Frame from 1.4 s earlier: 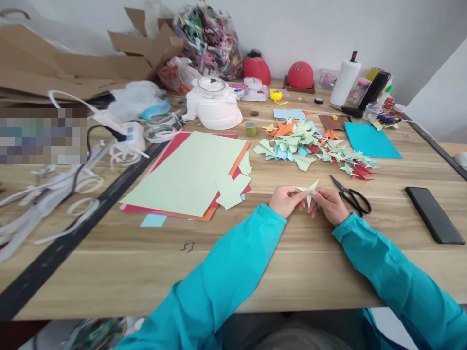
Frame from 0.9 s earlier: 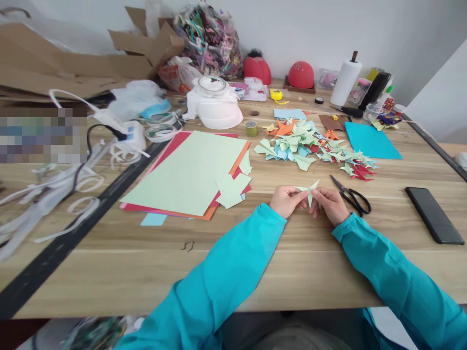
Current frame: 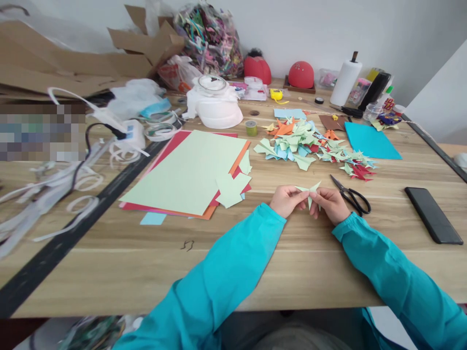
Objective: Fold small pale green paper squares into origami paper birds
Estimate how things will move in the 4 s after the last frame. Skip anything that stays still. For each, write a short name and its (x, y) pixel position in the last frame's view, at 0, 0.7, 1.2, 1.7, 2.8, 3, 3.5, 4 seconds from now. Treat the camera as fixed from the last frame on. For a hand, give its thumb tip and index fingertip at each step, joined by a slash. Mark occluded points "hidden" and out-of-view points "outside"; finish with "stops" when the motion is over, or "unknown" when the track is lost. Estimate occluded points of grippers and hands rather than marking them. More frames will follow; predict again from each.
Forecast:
left hand: (313, 192)/(309, 200) (312, 191)/(308, 199) (311, 189)/(308, 196) (315, 200)/(312, 209) (311, 204)/(307, 213) (312, 205)/(307, 213) (312, 205)/(308, 213) (311, 199)/(307, 210)

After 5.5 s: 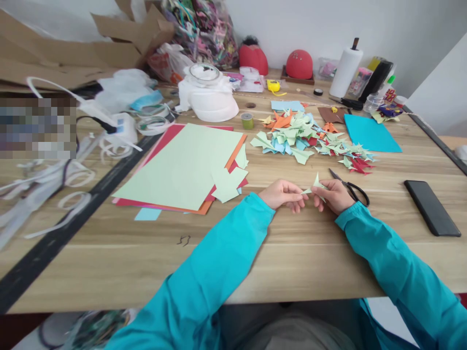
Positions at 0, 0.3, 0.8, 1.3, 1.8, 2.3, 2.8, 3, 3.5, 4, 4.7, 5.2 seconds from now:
pale green folded paper bird: (315, 188) (315, 187) (317, 186) (313, 189) (312, 190) (313, 190) (308, 194) (308, 195) (311, 193) stops
left hand: (307, 199)/(308, 199) (309, 193)/(303, 198) (304, 193)/(301, 194) (311, 193)/(307, 199) (310, 197)/(304, 200) (311, 195)/(305, 199) (313, 189)/(304, 191) (313, 188)/(302, 194) (311, 185)/(306, 195) (311, 184)/(307, 192) (310, 185)/(306, 192) (307, 182)/(305, 191)
right hand: (311, 190)/(313, 196) (311, 191)/(314, 197) (312, 188)/(313, 194) (308, 193)/(308, 199) (306, 192)/(311, 201) (308, 192)/(310, 200) (308, 194)/(304, 201) (307, 194)/(304, 200) (308, 191)/(309, 199) stops

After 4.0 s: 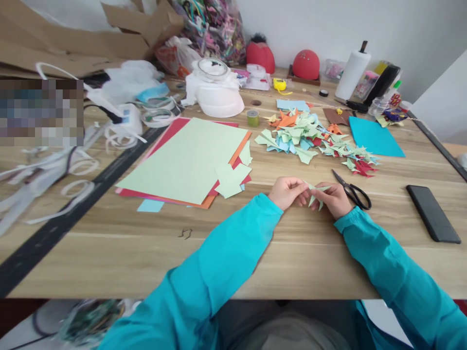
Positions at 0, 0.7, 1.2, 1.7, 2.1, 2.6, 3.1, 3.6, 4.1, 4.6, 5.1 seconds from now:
pale green folded paper bird: (314, 193) (315, 194) (316, 194) (315, 194) (316, 193) (315, 193) (316, 196) (314, 192) (310, 189) (311, 179) (310, 188)
left hand: (313, 184)/(309, 192) (313, 185)/(308, 192) (310, 182)/(308, 191) (310, 183)/(306, 190) (308, 180)/(307, 187) (310, 181)/(306, 188) (314, 187)/(309, 194) (308, 180)/(302, 186) (313, 187)/(306, 189) (304, 178)/(299, 178) (313, 193)/(312, 189)

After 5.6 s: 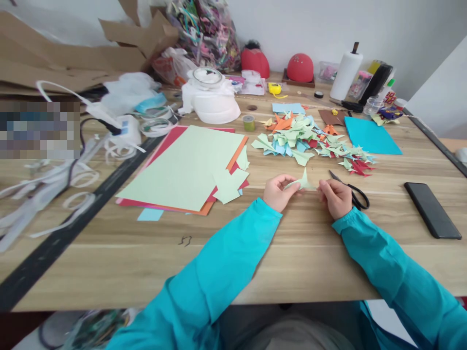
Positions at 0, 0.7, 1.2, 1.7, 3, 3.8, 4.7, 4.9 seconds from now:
pale green folded paper bird: (304, 183) (309, 187) (308, 190) (308, 190) (309, 193) stops
left hand: (306, 184)/(298, 183) (311, 191)/(305, 190) (313, 197)/(305, 189) (313, 194)/(305, 192) (313, 194)/(310, 186) (314, 193)/(310, 190) (310, 193)/(309, 189) (309, 194)/(308, 190)
right hand: (321, 182)/(318, 192) (309, 192)/(311, 192) (309, 195)/(310, 190) (310, 196)/(310, 192) stops

